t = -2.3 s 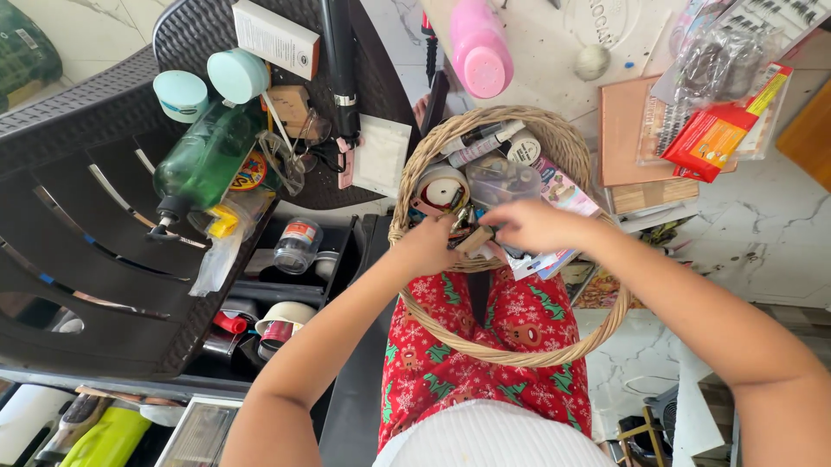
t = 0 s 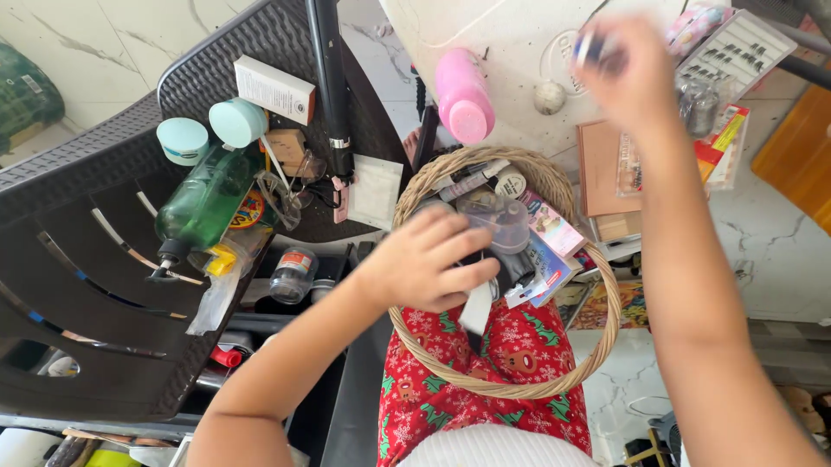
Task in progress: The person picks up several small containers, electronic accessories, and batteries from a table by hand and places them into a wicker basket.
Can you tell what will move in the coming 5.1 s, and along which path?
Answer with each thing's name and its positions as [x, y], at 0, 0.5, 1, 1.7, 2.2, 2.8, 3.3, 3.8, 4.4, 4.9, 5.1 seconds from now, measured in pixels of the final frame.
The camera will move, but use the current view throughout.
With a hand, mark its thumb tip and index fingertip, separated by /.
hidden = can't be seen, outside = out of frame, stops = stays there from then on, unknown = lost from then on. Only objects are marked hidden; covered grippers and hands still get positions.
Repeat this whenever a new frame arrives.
wicker basket with handle: [486, 227] [486, 227] [486, 227] [486, 227] [486, 227] [469, 250] [466, 253] [413, 422] [455, 465] [509, 452] [526, 424]
small round jar with blue and white lid: [595, 51] [518, 194] [508, 192] [508, 192] [508, 192] [508, 192] [494, 171] [432, 256] [456, 314] [487, 309] [495, 286]
pink and white curled band: [475, 301] hidden hidden hidden hidden hidden hidden outside stops
small clear plastic container: hidden hidden hidden hidden [565, 76] [517, 168] [534, 316] [548, 433] [535, 463] hidden hidden
left hand: [465, 270]/[489, 252] [454, 260]/[463, 217] [415, 28]/[400, 34] [455, 294]/[465, 274] [438, 306]/[438, 287] [493, 432]/[463, 397] [461, 412]/[452, 407] outside outside outside outside
right hand: [577, 71]/[590, 42] [516, 213]/[505, 193] [551, 150]/[549, 131] [549, 155]/[544, 123] [548, 74]/[554, 54] [515, 170]/[511, 149] [489, 301]/[476, 268] [552, 439]/[541, 423] [522, 459]/[528, 450] [518, 412]/[533, 356] [556, 380]/[546, 338]

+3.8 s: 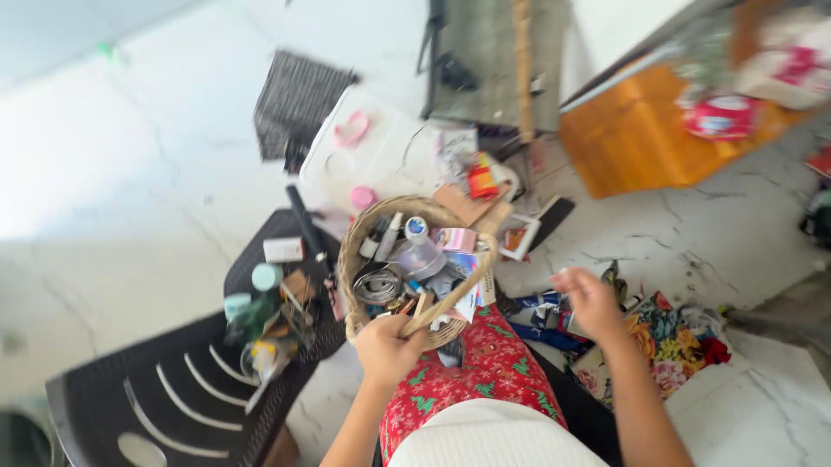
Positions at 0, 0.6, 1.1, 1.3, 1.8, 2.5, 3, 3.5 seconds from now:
wicker basket with handle: [408, 270] [491, 320] [532, 281] [540, 262] [584, 210] [686, 211] [717, 225] [720, 169]
small round jar with blue and white lid: [415, 228] [469, 269] [488, 253] [484, 238] [525, 202] [613, 211] [629, 224] hidden
small clear plastic container: [564, 279] [591, 323] hidden hidden hidden hidden hidden hidden
left hand: [423, 328]/[414, 331] [469, 334]/[457, 339] [506, 303]/[494, 310] [506, 282]/[497, 294] [561, 209]/[552, 216] [704, 236]/[692, 237] [789, 211]/[778, 205] [825, 108]/outside
right hand: [566, 277]/[556, 278] [569, 320]/[579, 318] [558, 302]/[554, 269] [600, 283]/[585, 273] [661, 252]/[637, 253] [687, 284]/[698, 277] [695, 271]/[672, 271] [824, 191]/[789, 200]

